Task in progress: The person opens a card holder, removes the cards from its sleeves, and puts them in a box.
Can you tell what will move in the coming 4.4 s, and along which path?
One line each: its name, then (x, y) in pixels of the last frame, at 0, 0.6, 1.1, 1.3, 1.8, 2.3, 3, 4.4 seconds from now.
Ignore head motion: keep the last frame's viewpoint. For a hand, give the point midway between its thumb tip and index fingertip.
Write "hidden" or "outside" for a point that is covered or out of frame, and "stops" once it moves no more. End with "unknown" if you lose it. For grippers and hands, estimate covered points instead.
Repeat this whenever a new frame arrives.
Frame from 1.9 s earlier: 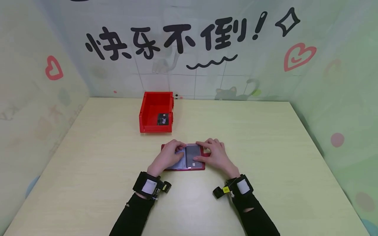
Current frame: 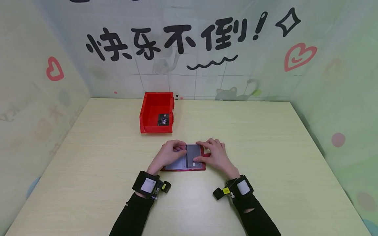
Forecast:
black bank card: (193, 156) (191, 156) (186, 156) (182, 155) (175, 150) (164, 135) (160, 123) (163, 119)
left hand: (184, 147) (184, 147) (181, 146) (178, 145) (170, 142) (158, 129) (154, 118) (163, 122)

